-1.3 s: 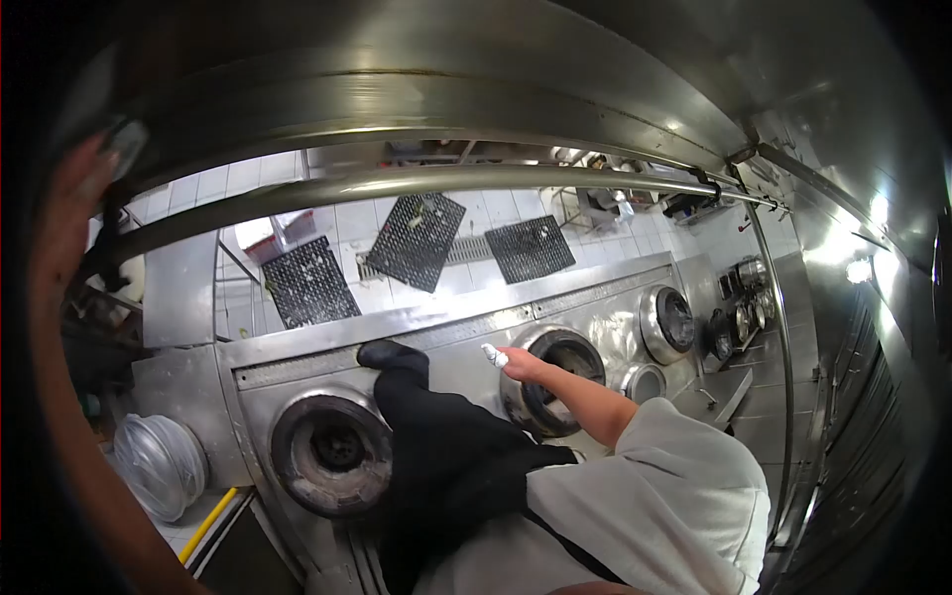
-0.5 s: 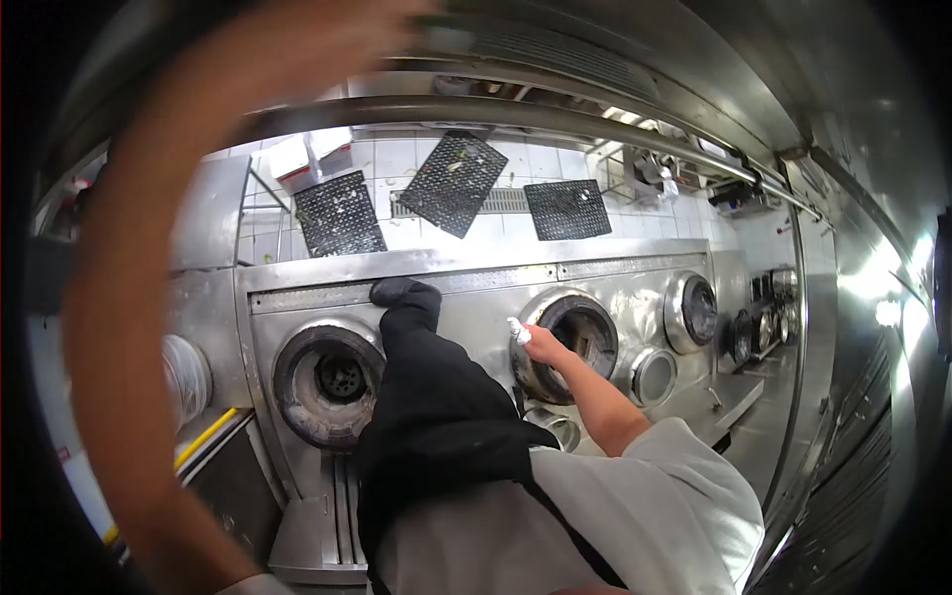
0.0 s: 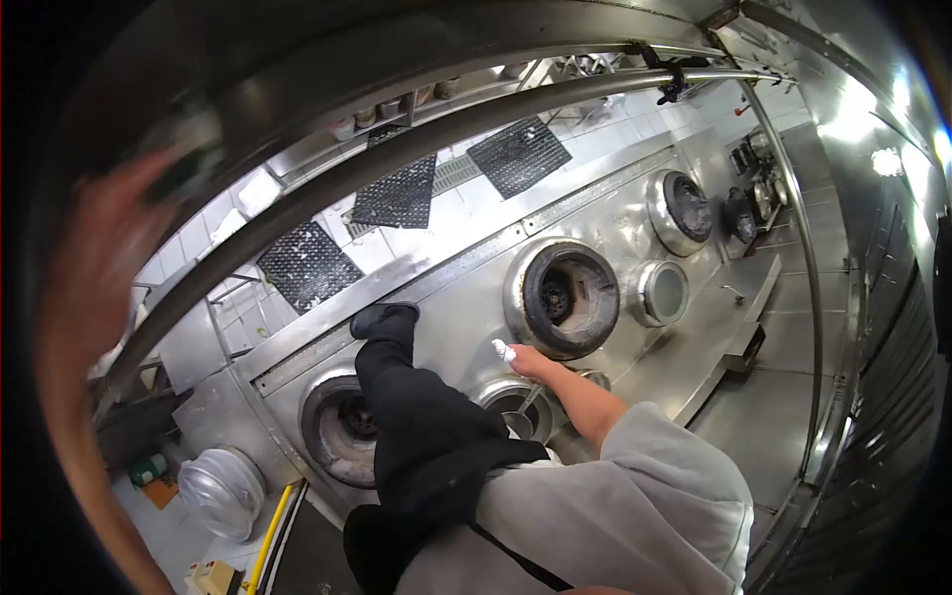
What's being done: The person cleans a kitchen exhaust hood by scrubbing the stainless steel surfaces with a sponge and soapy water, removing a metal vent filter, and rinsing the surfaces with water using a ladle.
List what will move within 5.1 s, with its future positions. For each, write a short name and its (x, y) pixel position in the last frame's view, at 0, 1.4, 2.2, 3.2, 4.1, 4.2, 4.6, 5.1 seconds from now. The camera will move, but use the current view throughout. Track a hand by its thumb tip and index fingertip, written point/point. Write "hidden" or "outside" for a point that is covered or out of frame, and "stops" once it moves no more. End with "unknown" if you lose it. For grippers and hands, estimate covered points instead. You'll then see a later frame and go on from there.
green scouring sponge: (184, 153) hidden (714, 45) hidden (128, 188) (260, 77) (254, 322) (314, 495)
left hand: (142, 219)/(157, 165) (75, 318)/(64, 297) (704, 38)/(694, 41) unknown
right hand: (504, 356)/(506, 355) (560, 360)/(556, 355) (598, 294)/(592, 289) (566, 290)/(561, 288) (561, 285)/(555, 286) (562, 285)/(557, 286) (568, 296)/(563, 297) (591, 321)/(585, 323)

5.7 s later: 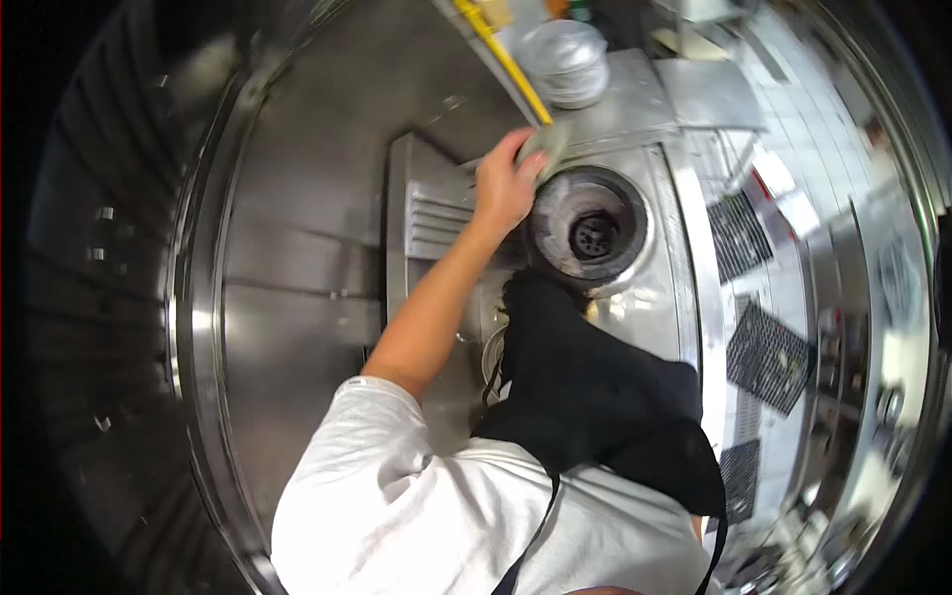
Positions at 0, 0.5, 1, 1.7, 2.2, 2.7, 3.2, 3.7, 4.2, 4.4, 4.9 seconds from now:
green scouring sponge: (546, 146) (442, 327) (465, 303) (531, 434) (502, 448) (528, 432) (500, 438) (491, 440) stops
steel ladle: hidden (520, 359) (520, 359) (520, 359) (520, 359) (520, 359) (520, 359) (520, 366) (517, 368) (512, 371) (507, 380)
left hand: (540, 156)/(532, 135) (442, 329)/(442, 331) (471, 309)/(469, 313) (521, 460)/(536, 435) (515, 451)/(503, 451) (533, 435)/(527, 433) (503, 434)/(506, 447) (508, 456)/(512, 464) (521, 457)/(527, 460) (527, 453)/(529, 455) (522, 438)/(525, 438)
right hand: (698, 452)/(696, 448) (746, 335)/(746, 336) (651, 233)/(649, 236) (605, 131)/(599, 138) (666, 185)/(663, 183) (628, 243)/(629, 242) (523, 383)/(526, 387) (534, 390)/(542, 384) (552, 383)/(555, 379) (544, 381)/(547, 382) (547, 386)/(546, 387)

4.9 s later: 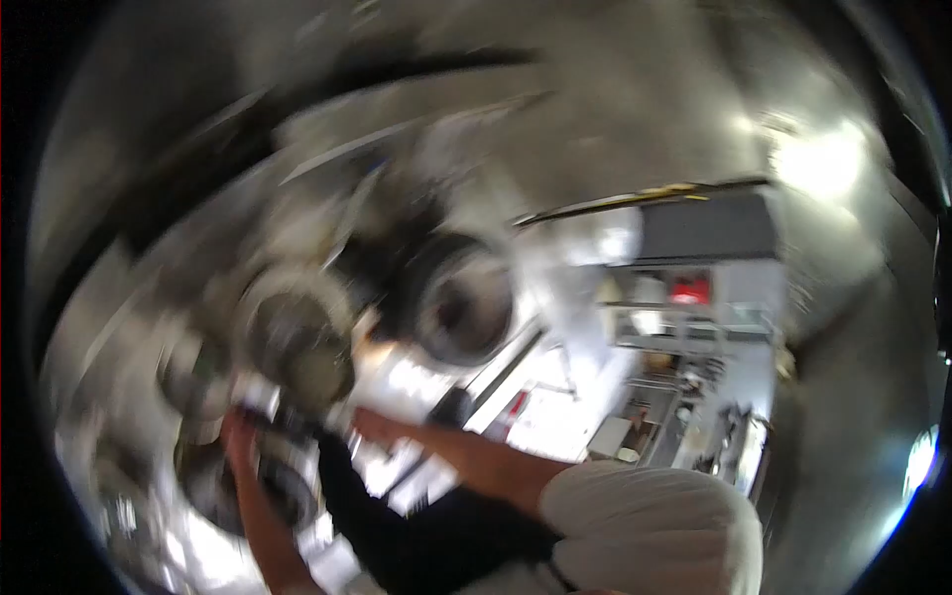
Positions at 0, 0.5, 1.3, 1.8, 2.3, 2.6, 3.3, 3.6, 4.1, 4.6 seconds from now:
green scouring sponge: (190, 381) (188, 385) (203, 372) (351, 244) (717, 71) (813, 16) (820, 10) hidden (827, 21) hidden
steel ladle: (315, 372) (289, 334) (298, 323) (305, 324) stops
left hand: (226, 407)/(224, 403) (205, 395)/(194, 395) (217, 377)/(208, 366) (182, 429)/(168, 418) (757, 68)/(746, 53) (853, 53)/(850, 42) (834, 37)/(834, 27) outside (835, 54)/(846, 48) (851, 74)/(862, 72)
right hand: (350, 424)/(343, 420) (308, 379)/(313, 379) (326, 359)/(326, 359) (598, 363)/(599, 358) (802, 244)/(818, 247) (809, 236)/(825, 248) (812, 229)/(826, 243) (805, 227)/(818, 249) (814, 229)/(828, 240) (805, 229)/(819, 246)

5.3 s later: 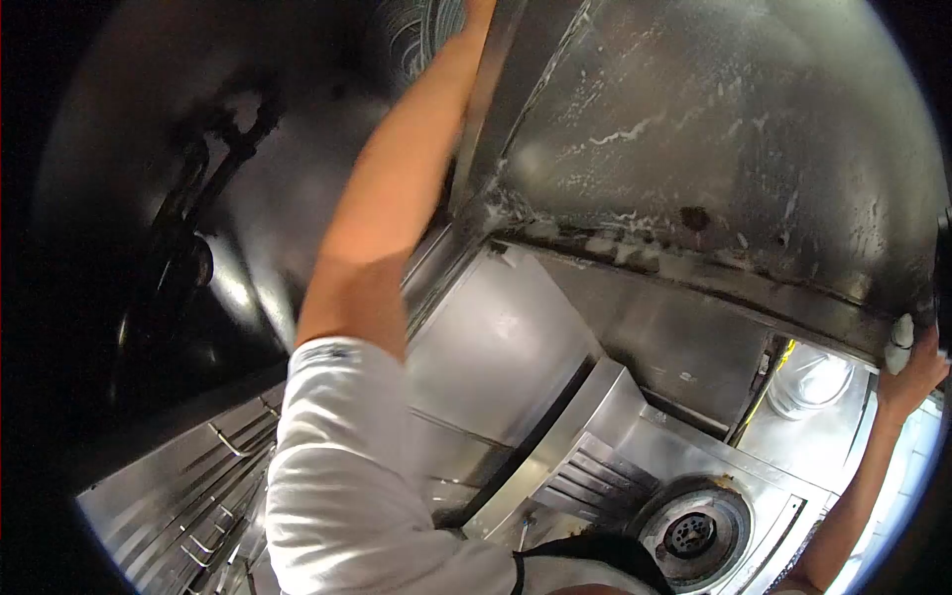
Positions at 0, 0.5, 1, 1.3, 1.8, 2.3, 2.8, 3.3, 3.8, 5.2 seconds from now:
green scouring sponge: hidden (263, 212) (259, 184) (388, 121) (399, 133) (310, 278) (249, 221) (356, 224) (419, 260) (475, 48)
left hand: (475, 13)/outside (331, 183)/(311, 167) (309, 190)/(286, 168) (402, 141)/(403, 115) (402, 148)/(397, 121) (342, 227)/(320, 217) (311, 211)/(300, 213) (379, 224)/(371, 217) (426, 278)/(418, 258) (508, 69)/(470, 50)

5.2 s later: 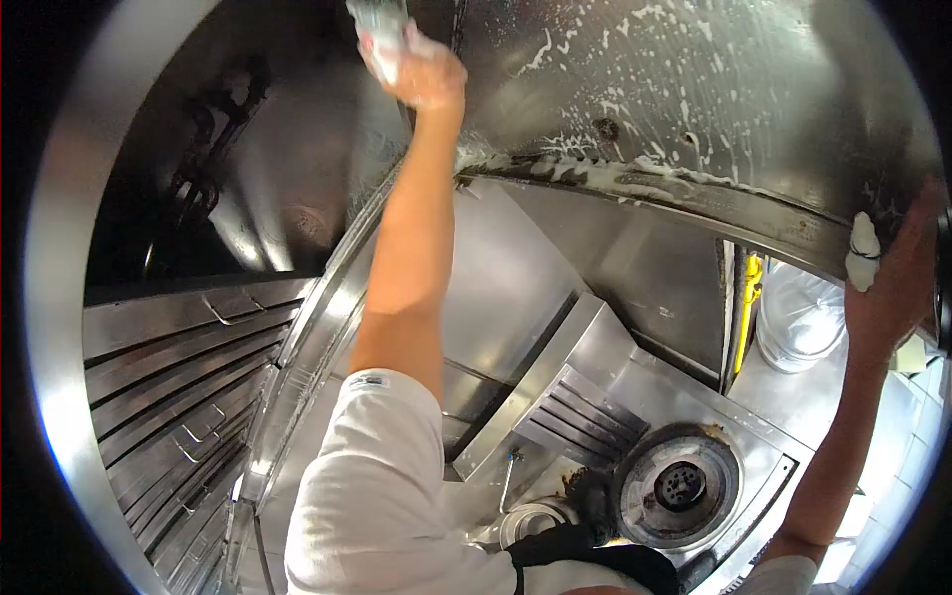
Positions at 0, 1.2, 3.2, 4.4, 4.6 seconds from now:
green scouring sponge: (381, 21) (452, 40) hidden hidden hidden
left hand: (407, 30)/(379, 23) (431, 71)/(460, 31) unknown

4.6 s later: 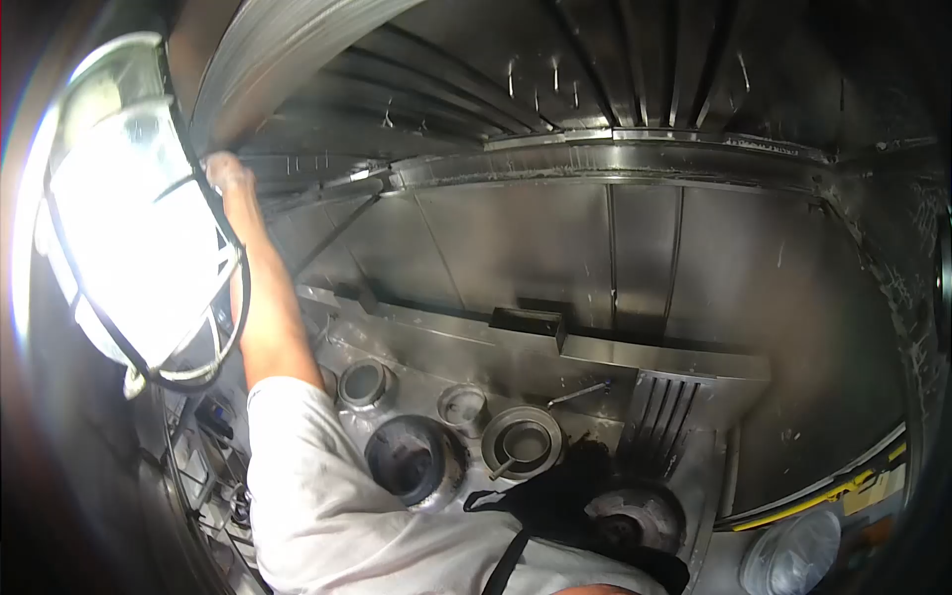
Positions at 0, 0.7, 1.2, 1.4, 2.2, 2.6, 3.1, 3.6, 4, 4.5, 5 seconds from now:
green scouring sponge: (217, 170) hidden hidden hidden (842, 183) (865, 147) (833, 171) (766, 316) (407, 462) (439, 409) (470, 398)

